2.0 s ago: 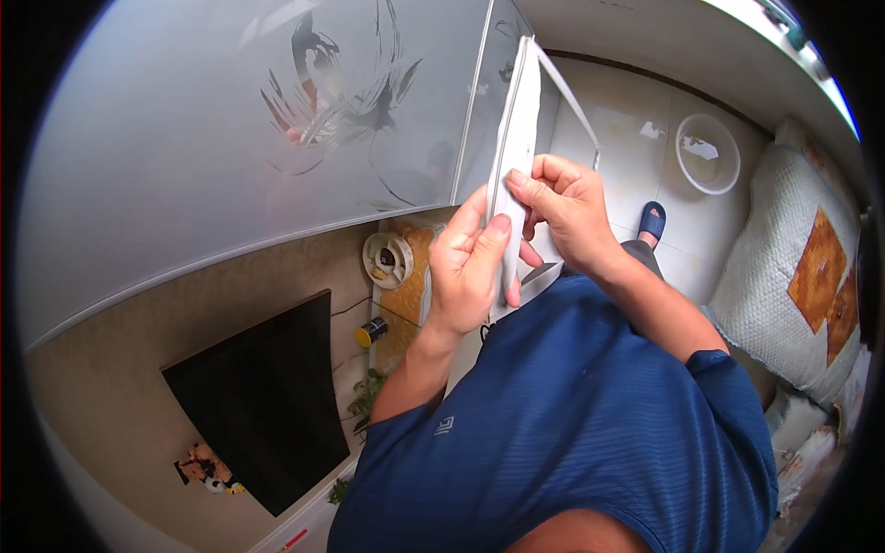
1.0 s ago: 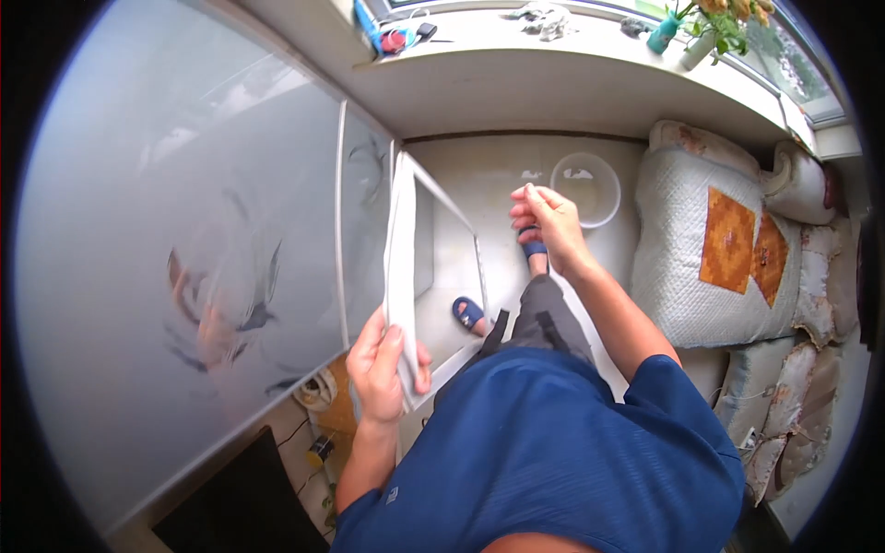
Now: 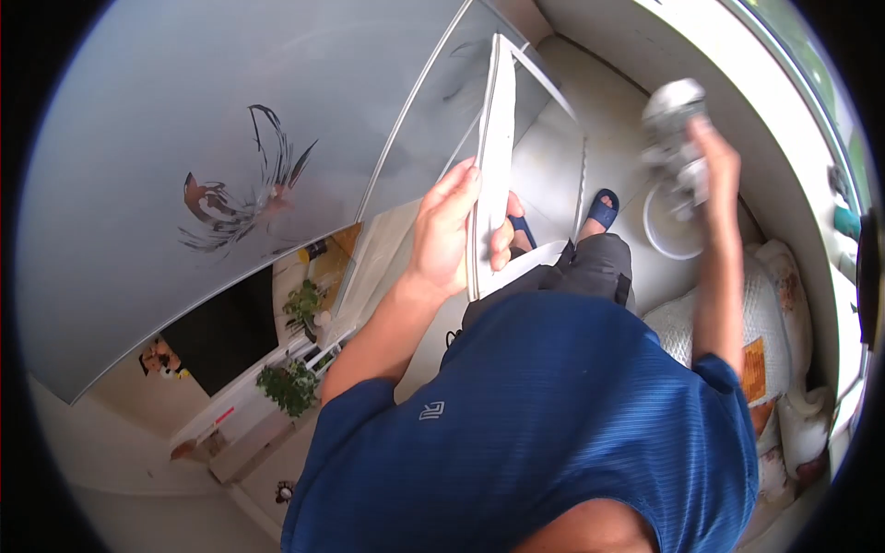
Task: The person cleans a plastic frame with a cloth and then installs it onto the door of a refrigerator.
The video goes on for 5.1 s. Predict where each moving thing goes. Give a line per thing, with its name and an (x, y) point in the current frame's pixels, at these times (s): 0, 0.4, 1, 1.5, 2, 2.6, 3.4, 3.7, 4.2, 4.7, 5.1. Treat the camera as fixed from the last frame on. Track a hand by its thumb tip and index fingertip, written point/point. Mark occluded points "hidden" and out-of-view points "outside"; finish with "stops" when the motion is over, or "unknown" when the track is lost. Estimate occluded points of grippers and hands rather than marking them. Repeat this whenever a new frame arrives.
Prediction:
white plastic gasket frame: (495, 145) (524, 142) (515, 130) (577, 218) (621, 143) (615, 236) (637, 177) (585, 232) (626, 268) (647, 188) (588, 238)
white and grey cloth: (675, 131) (485, 225) (465, 187) (628, 160) (586, 166) (729, 147) (586, 202) (624, 204) (717, 212) (588, 254) (611, 304)
left hand: (475, 173)/(503, 169) (513, 236)/(525, 225) (478, 216)/(479, 209) (539, 275)/(539, 268) (572, 212)/(563, 210) (549, 311)/(530, 311) (552, 242)/(546, 234) (541, 276)/(540, 264) (531, 327)/(516, 325) (568, 238)/(561, 228) (552, 284)/(569, 277)
right hand: (701, 119)/(681, 121) (532, 164)/(505, 173) (509, 139)/(490, 146) (644, 122)/(631, 121) (608, 121)/(592, 125) (728, 114)/(730, 125) (590, 165)/(585, 166) (629, 163)/(627, 176) (728, 177)/(721, 181) (598, 205)/(579, 203) (669, 258)/(600, 233)

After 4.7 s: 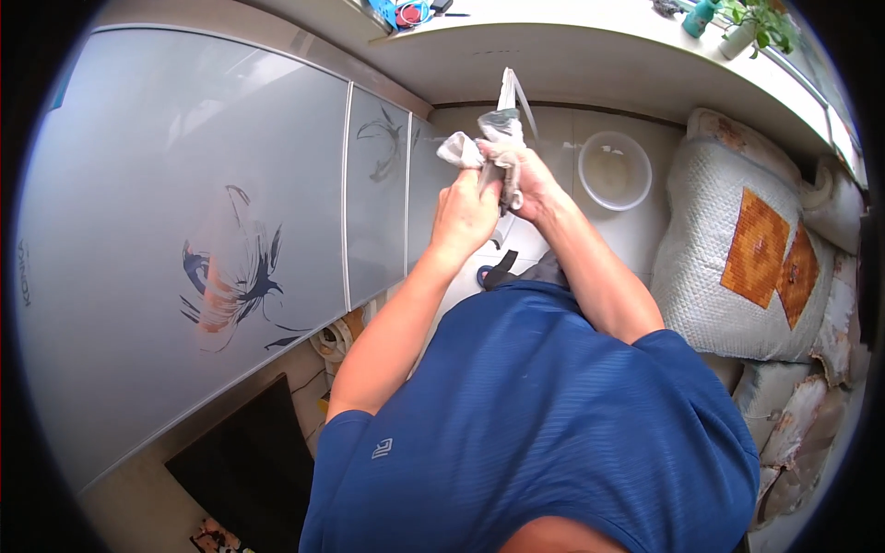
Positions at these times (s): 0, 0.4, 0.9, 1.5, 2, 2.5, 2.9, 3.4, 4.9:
white plastic gasket frame: (507, 102) (499, 163) (517, 190) (544, 185) (573, 181) (584, 230) (564, 227) (464, 223) (455, 145)
white and grey cloth: (491, 149) (539, 166) (557, 181) (575, 214) (559, 219) (586, 176) (567, 139) (452, 168) (465, 174)
left hand: (493, 182)/(486, 184) (503, 214)/(516, 208) (506, 214)/(533, 222) (544, 223)/(553, 236) (575, 246)/(572, 256) (576, 264)/(570, 278) (531, 302)/(530, 298) (471, 243)/(481, 257) (432, 203)/(455, 219)
right hand: (489, 139)/(476, 149) (559, 124)/(501, 149) (576, 153)/(541, 161) (584, 199)/(564, 197) (565, 211)/(552, 208) (590, 165)/(576, 160) (573, 124)/(557, 121) (488, 126)/(439, 137) (465, 150)/(438, 168)

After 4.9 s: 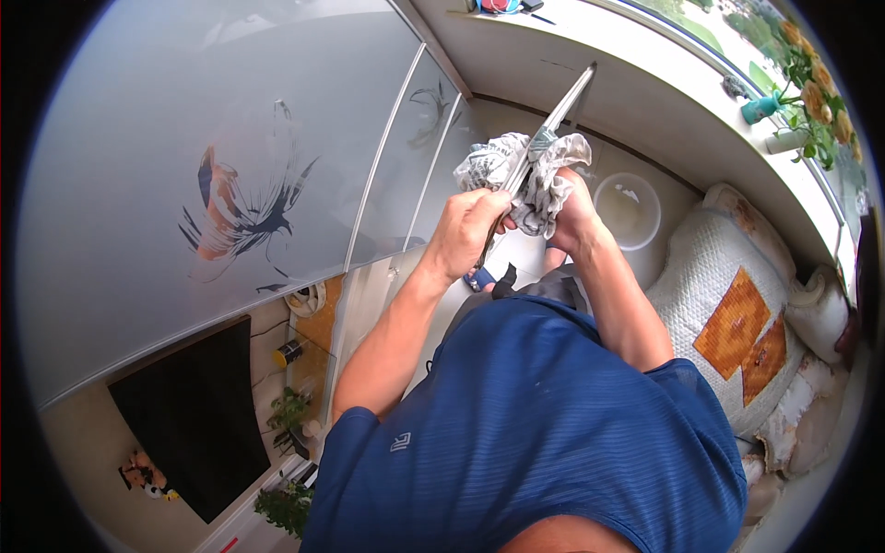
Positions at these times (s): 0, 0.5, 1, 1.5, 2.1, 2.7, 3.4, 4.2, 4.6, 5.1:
white plastic gasket frame: (536, 145) (550, 180) (547, 209) (565, 171) (549, 212) (550, 211) (600, 211) (562, 196) (571, 215) (594, 225)
white and grey cloth: (532, 176) (538, 213) (536, 236) (530, 198) (559, 157) (554, 161) (627, 114) (560, 161) (591, 149) (656, 105)
left hand: (500, 192)/(511, 215) (517, 222)/(521, 240) (526, 236)/(521, 250) (542, 237)/(526, 249) (545, 240)/(536, 258) (556, 236)/(538, 245) (579, 295)/(556, 288) (564, 219)/(542, 220) (555, 271)/(534, 271) (528, 334)/(506, 327)
right hand: (540, 153)/(509, 160) (539, 203)/(525, 199) (532, 227)/(520, 224) (543, 186)/(527, 194) (566, 150)/(552, 157) (566, 151)/(561, 152) (636, 107)/(630, 108) (566, 156)/(555, 154) (590, 142)/(584, 142) (666, 105)/(658, 102)

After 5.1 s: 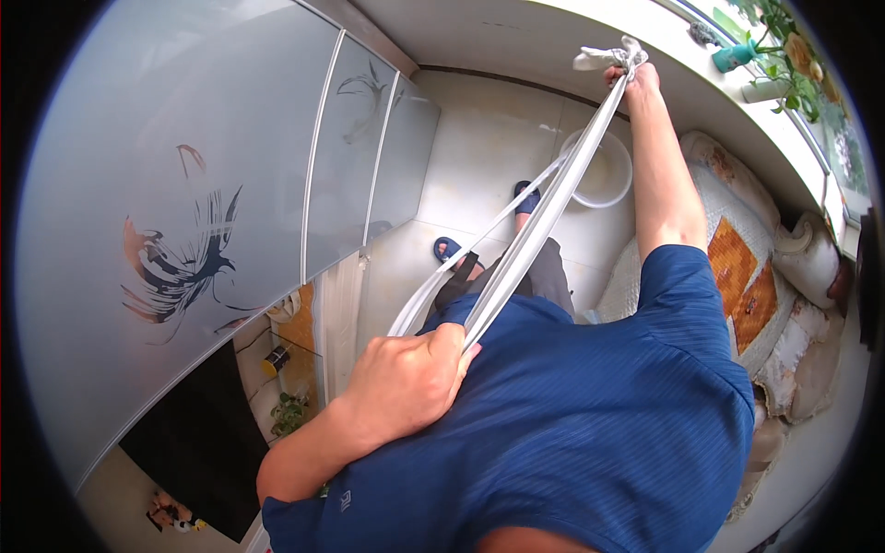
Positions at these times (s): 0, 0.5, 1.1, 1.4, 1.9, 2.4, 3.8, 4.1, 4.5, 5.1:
white plastic gasket frame: (553, 205) (487, 162) (519, 176) (539, 190) (490, 142) (445, 50) (395, 138) (420, 170) (375, 137) (450, 146)
white and grey cloth: (618, 58) (506, 86) (515, 104) (568, 68) (572, 20) (395, 133) (437, 181) (384, 170) (368, 278) (461, 172)
left hand: (478, 351)/(453, 347) (465, 226)/(449, 229) (511, 234)/(489, 237) (503, 314)/(480, 312) (390, 305)/(383, 313) (402, 208)/(420, 212) (367, 242)/(389, 209) (385, 275)/(394, 245) (362, 164)/(363, 142) (460, 232)/(435, 187)
right hand: (629, 58)/(620, 55) (522, 79)/(500, 78) (526, 87)/(517, 89) (578, 59)/(566, 58) (607, 31)/(566, 13) (454, 123)/(428, 119) (494, 149)/(457, 144) (421, 154)/(400, 154) (389, 280)/(385, 278) (501, 177)/(464, 162)

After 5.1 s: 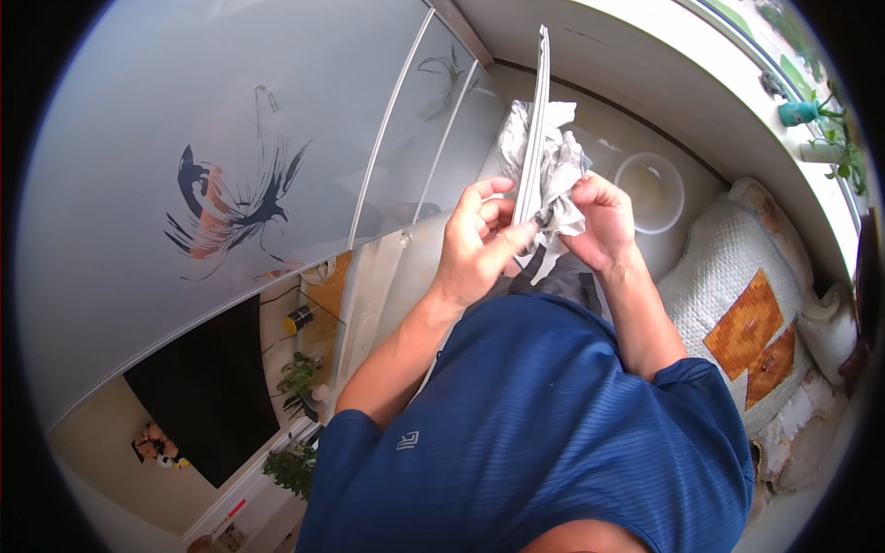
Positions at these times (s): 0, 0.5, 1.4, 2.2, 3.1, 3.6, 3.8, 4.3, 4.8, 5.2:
white plastic gasket frame: (534, 145) (550, 149) (574, 182) (593, 216) (516, 170) (507, 159) (515, 156) (465, 219) (357, 323) (350, 365)
white and grey cloth: (550, 173) (552, 215) (538, 215) (594, 131) (523, 209) (703, 50) (694, 35) stops
left hand: (530, 230)/(511, 182) (519, 209)/(535, 231) (562, 244)/(553, 252) (567, 289)/(561, 294) (492, 217)/(497, 242) (478, 220)/(476, 246) (496, 231)/(493, 242) (468, 264)/(458, 244) (367, 341)/(359, 329) (321, 371)/(311, 366)
right hand: (576, 186)/(543, 164) (567, 198)/(556, 203) (557, 210)/(541, 203) (611, 115)/(595, 121) (546, 180)/(534, 181) (748, 57)/(737, 64) (653, 96)/(642, 47) (482, 236)/(469, 211) (409, 331)/(333, 315) (422, 370)/(418, 356)

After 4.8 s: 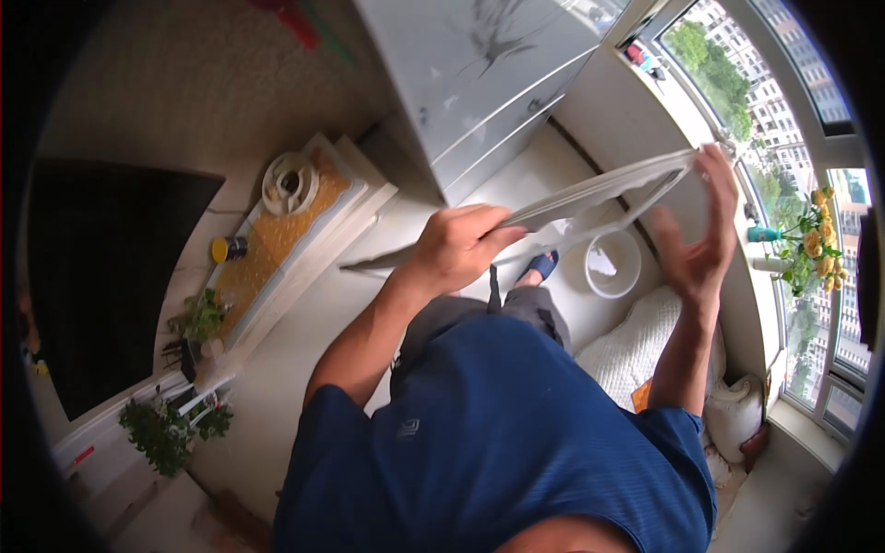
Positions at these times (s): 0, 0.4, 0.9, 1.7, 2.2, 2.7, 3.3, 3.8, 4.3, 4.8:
white plastic gasket frame: (581, 198) (444, 269) (502, 325) (501, 337) (439, 299) (495, 282) (499, 290) (484, 306) (501, 286) (528, 295)
left hand: (519, 236)/(513, 220) (369, 271)/(359, 258) (480, 336)/(494, 291) (487, 344)/(484, 329) (424, 325)/(434, 301) (431, 311)/(436, 323) (475, 309)/(482, 305) (476, 315)/(481, 285) (483, 328)/(491, 315) (497, 340)/(502, 336)
right hand: (665, 215)/(685, 160) (557, 292)/(561, 274) (530, 352)/(518, 319) (589, 337)/(577, 286) (461, 302)/(457, 276) (598, 233)/(594, 215) (500, 292)/(491, 297) (515, 279)/(498, 272) (557, 224)/(538, 225) (610, 214)/(593, 210)

